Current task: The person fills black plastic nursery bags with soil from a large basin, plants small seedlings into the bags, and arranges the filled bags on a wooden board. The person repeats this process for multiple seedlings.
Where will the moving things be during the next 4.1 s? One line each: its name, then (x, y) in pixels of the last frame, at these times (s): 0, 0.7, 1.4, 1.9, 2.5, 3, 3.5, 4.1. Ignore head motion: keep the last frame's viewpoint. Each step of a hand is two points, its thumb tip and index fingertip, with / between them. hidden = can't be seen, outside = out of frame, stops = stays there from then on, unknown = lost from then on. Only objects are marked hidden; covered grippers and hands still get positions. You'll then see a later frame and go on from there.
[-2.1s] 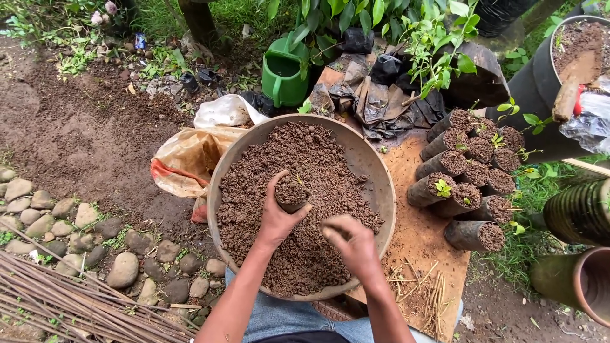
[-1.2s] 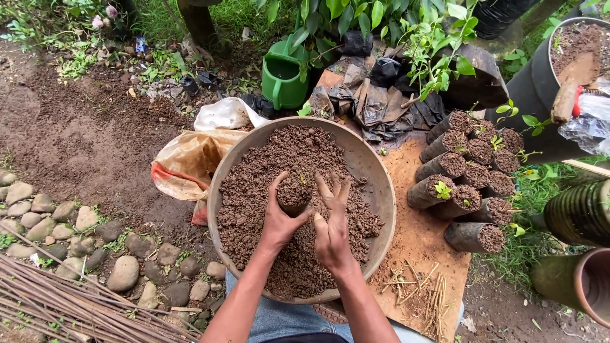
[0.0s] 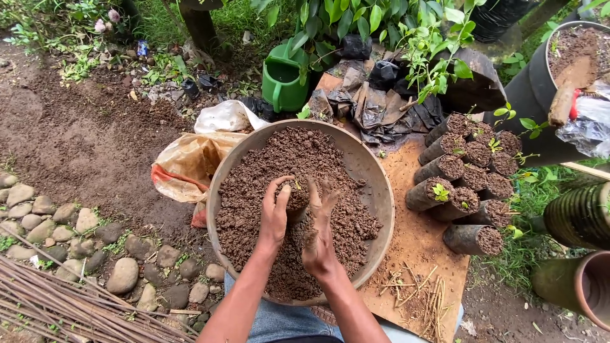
soil-filled nursery bag with seedling: (295, 198) (290, 200) (295, 200) (297, 198) (341, 195) (342, 197) (342, 199) (345, 200)
left hand: (293, 188)/(300, 177) (296, 189)/(292, 179) (284, 184)/(294, 178) (259, 193)/(291, 178) (315, 185)/(339, 178) (331, 187)/(340, 175) (333, 191)/(344, 182) (332, 188)/(349, 181)
right hand: (316, 232)/(315, 182) (320, 211)/(294, 181) (338, 193)/(296, 175) (284, 225)/(308, 190) (306, 222)/(336, 191) (326, 220)/(357, 172) (328, 227)/(350, 177) (340, 205)/(358, 181)

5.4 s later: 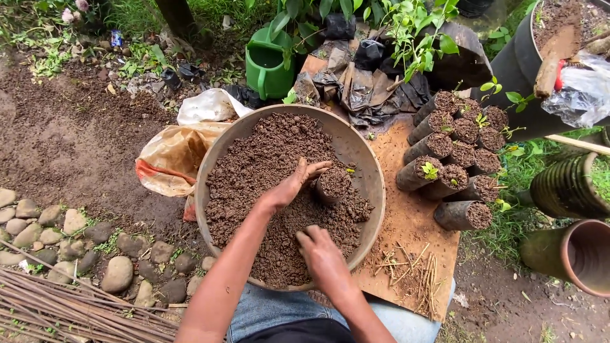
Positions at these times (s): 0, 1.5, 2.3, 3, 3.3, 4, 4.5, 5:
left hand: (304, 160)/(333, 162) (330, 182)/(332, 165) (331, 180)/(332, 163) (322, 174)/(333, 164) (333, 173)/(336, 165) (335, 170)/(340, 165) (303, 170)/(324, 160) (323, 181)/(326, 165)
right hand: (307, 248)/(298, 234) (353, 191)/(357, 186) (350, 182)/(358, 163) (358, 182)/(360, 163) (356, 179)/(362, 160) (350, 173)/(351, 154) (369, 196)/(356, 182) (321, 209)/(353, 177)

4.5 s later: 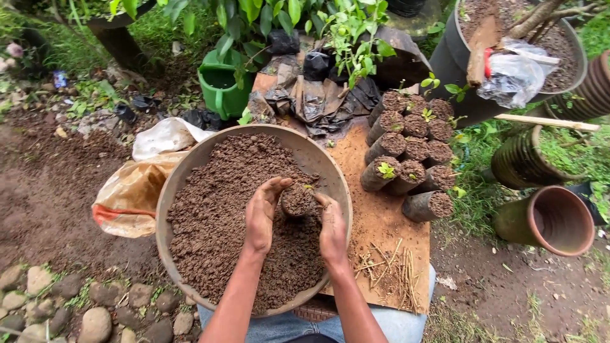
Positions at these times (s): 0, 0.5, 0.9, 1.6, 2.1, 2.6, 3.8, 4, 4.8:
soil-filled nursery bag with seedling: (298, 202) (299, 200) (310, 199) (400, 206) (402, 204) (405, 197) stops
left hand: (259, 192)/(281, 177) (282, 199)/(285, 181) (285, 209)/(291, 183) (291, 240)/(297, 226) (293, 241)/(297, 226) (289, 240)/(294, 226) (301, 238)/(300, 229) (302, 239)/(301, 233) (297, 233)/(300, 230)
right hand: (330, 205)/(318, 192) (287, 226)/(315, 188) (290, 212)/(312, 185) (380, 208)/(416, 208) (382, 209)/(418, 210) (385, 207)/(419, 208) (324, 174)/(321, 168) (314, 112)/(316, 112) (317, 110)/(322, 118)

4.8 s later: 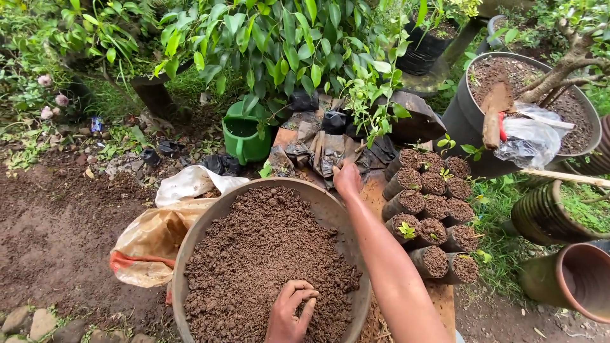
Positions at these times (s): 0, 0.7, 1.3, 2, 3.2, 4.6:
black plastic nursery bag: (349, 156) (318, 214) (316, 266) (312, 272) (308, 270) (286, 258)
left hand: (314, 299)/(316, 294) (315, 252)/(316, 248) (309, 290)/(312, 281) (298, 303)/(295, 279) (300, 273)/(306, 262) (293, 304)/(296, 255)
right hand: (333, 167)/(338, 174) (326, 247)/(328, 243) (332, 253)/(336, 243) (328, 263)/(335, 264) (317, 276)/(316, 274) (299, 277)/(290, 282)

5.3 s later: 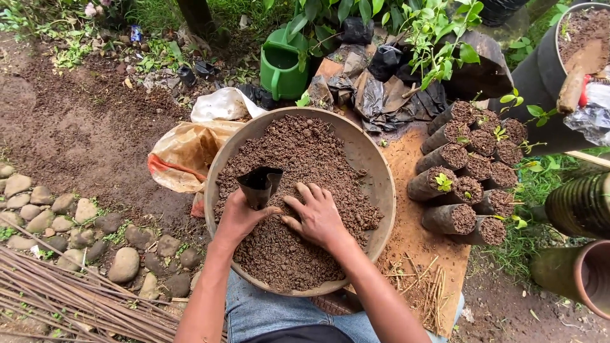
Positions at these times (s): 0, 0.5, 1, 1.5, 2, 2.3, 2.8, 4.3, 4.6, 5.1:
black plastic nursery bag: (260, 187) (256, 182) (261, 182) (263, 182) (281, 186) (274, 182) (286, 192) (318, 185) (320, 182) (315, 181)
left hand: (279, 213)/(265, 198) (293, 205)/(273, 191) (291, 207)/(274, 192) (294, 203)/(275, 194) (306, 212)/(286, 175) (306, 206)/(287, 172) (305, 210)/(290, 179) (326, 209)/(320, 177) (322, 209)/(321, 164) (318, 203)/(318, 155)
right hand: (284, 220)/(286, 199) (287, 218)/(289, 200) (317, 188)/(325, 175) (291, 190)/(303, 184) (312, 184)/(315, 176) (326, 201)/(323, 184) (328, 204)/(326, 193) (339, 196)/(331, 174) (327, 205)/(321, 195) (315, 198)/(316, 188)

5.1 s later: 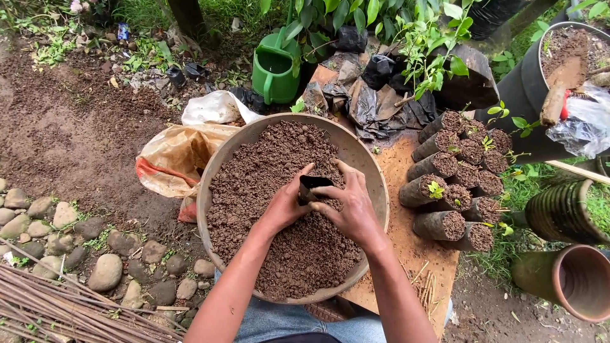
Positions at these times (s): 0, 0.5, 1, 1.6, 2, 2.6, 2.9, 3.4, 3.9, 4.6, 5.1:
black plastic nursery bag: (314, 189) (316, 184) (321, 184) (319, 183) (323, 183) (327, 194) (326, 194) (326, 189) (323, 190) (324, 186) (320, 193)
left hand: (316, 210)/(316, 162) (311, 210)/(311, 176) (311, 203)/(316, 170) (314, 203)/(317, 172) (310, 204)/(318, 174) (301, 200)/(318, 170) (302, 200)/(316, 170) (303, 199)/(317, 170) (303, 199)/(317, 170) (310, 214)/(321, 171) (321, 216)/(324, 179)
right hand: (314, 205)/(315, 195) (334, 229)/(330, 223) (349, 218)/(345, 203) (335, 182)/(327, 165) (331, 203)/(329, 191) (333, 218)/(337, 201) (330, 220)/(332, 214) (352, 197)/(348, 179) (331, 188)/(328, 179) (331, 202)/(337, 200) (343, 228)/(344, 214)

